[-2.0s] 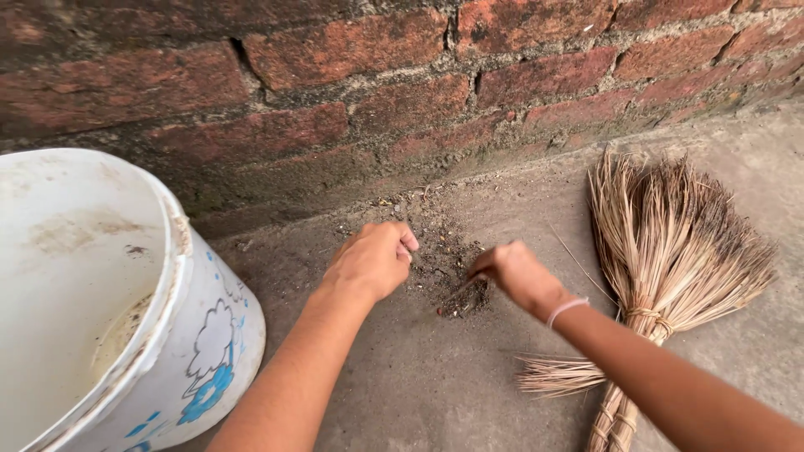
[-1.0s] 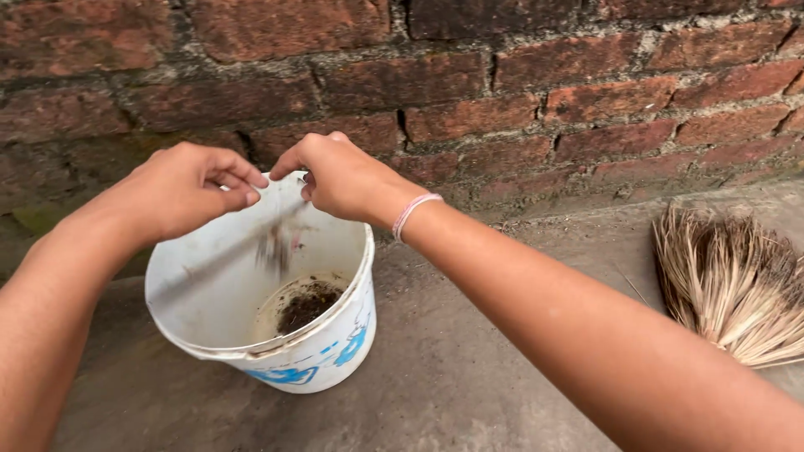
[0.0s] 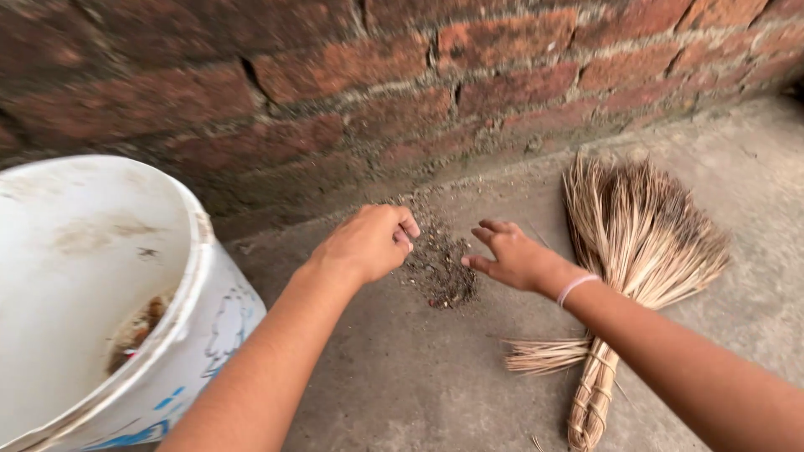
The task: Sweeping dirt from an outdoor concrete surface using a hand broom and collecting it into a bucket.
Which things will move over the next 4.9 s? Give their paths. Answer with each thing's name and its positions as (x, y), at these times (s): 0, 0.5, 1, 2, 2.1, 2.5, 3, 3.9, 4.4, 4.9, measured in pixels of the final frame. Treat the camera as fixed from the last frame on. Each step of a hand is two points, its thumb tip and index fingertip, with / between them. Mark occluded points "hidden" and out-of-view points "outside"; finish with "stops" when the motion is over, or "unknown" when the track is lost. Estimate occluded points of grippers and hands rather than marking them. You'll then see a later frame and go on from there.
left hand: (402, 244)/(410, 232) (405, 265)/(411, 257) (347, 254)/(355, 247) (363, 261)/(371, 257) (367, 261)/(374, 256) (374, 259)/(384, 255) (388, 246)/(396, 243) (370, 239)/(376, 235) (374, 239)/(381, 238) (342, 204)/(352, 197)
right hand: (465, 265)/(476, 230) (449, 274)/(473, 231) (396, 263)/(431, 227) (381, 305)/(369, 268) (398, 334)/(375, 297) (420, 290)/(405, 252) (431, 275)/(419, 238) (365, 255)/(361, 225) (407, 271)/(390, 252) (424, 205)/(411, 203)

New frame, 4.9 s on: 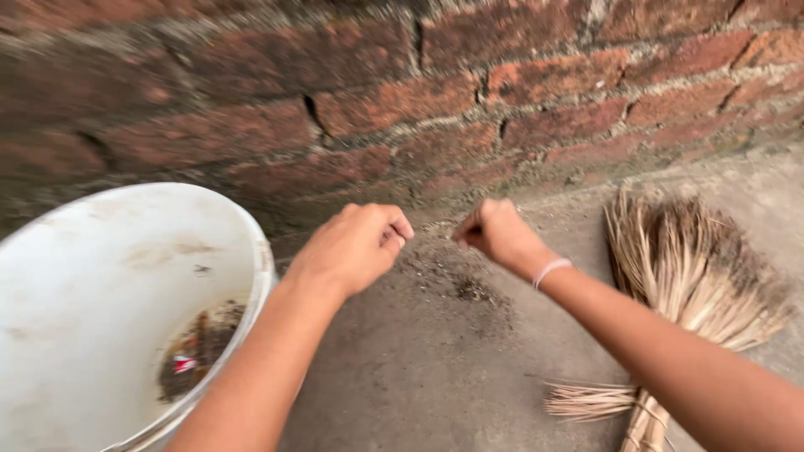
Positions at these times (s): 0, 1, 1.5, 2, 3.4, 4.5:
left hand: (393, 240)/(403, 232) (191, 255)/(205, 239) (422, 273)/(426, 266) (417, 268)/(422, 265) (366, 230)/(381, 227) (332, 204)/(331, 195)
right hand: (468, 237)/(455, 234) (275, 209)/(270, 203) (484, 283)/(498, 257) (438, 275)/(464, 233) (409, 210)/(403, 205) (380, 220)/(379, 206)

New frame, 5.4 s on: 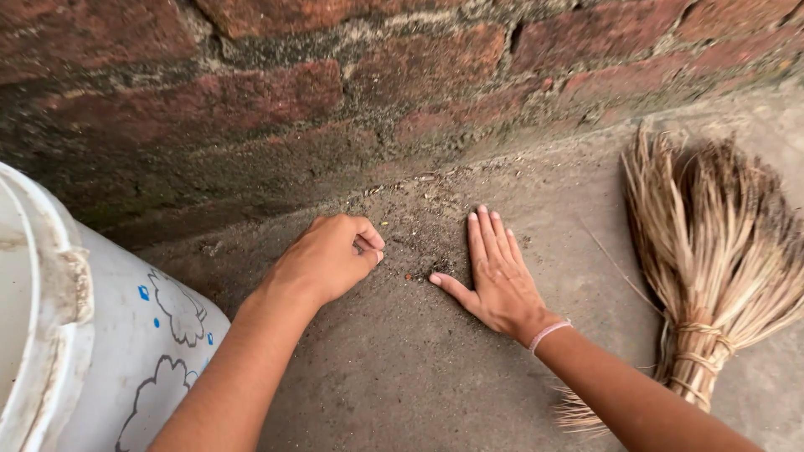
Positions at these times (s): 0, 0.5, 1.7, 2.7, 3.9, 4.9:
left hand: (374, 255)/(374, 247) (360, 265)/(362, 256) (118, 216)/(139, 173) (370, 267)/(364, 249) (397, 291)/(393, 275) outside
right hand: (433, 277)/(478, 211) (376, 251)/(384, 203) (125, 117)/(125, 105) (447, 275)/(475, 220) (518, 306)/(500, 295) outside

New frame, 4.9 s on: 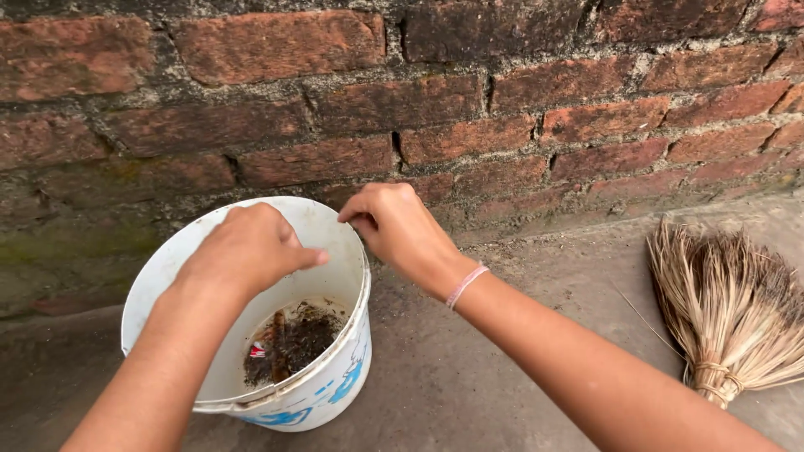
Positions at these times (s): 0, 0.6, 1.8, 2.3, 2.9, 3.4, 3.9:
white plastic bucket with blue flower print: (258, 320) (258, 320) (442, 272) (651, 226) outside outside outside
left hand: (318, 265)/(276, 273) (306, 262)/(294, 257) (404, 129)/(378, 175) (711, 12)/(601, 90) outside outside outside
right hand: (358, 222)/(343, 215) (365, 279)/(307, 236) (548, 249)/(509, 183) outside unknown

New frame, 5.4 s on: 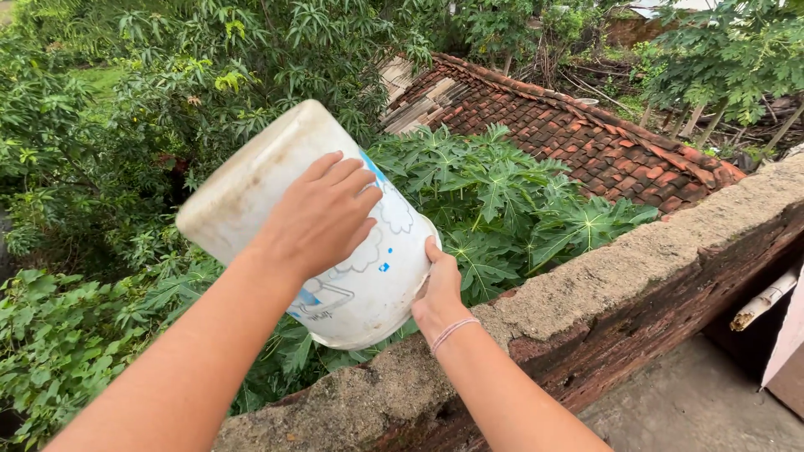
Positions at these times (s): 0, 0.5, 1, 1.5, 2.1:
white plastic bucket with blue flower print: (314, 229) (318, 226) (357, 200) (399, 195) (476, 275)
left hand: (372, 225)/(370, 201) (374, 230)/(373, 209) (372, 216)/(374, 190) (369, 242)/(367, 207) (432, 251)/(411, 235)
right hand: (428, 238)/(411, 239) (432, 238)/(416, 237) (453, 229)/(439, 225) (489, 220)/(476, 216) (489, 184)/(527, 199)

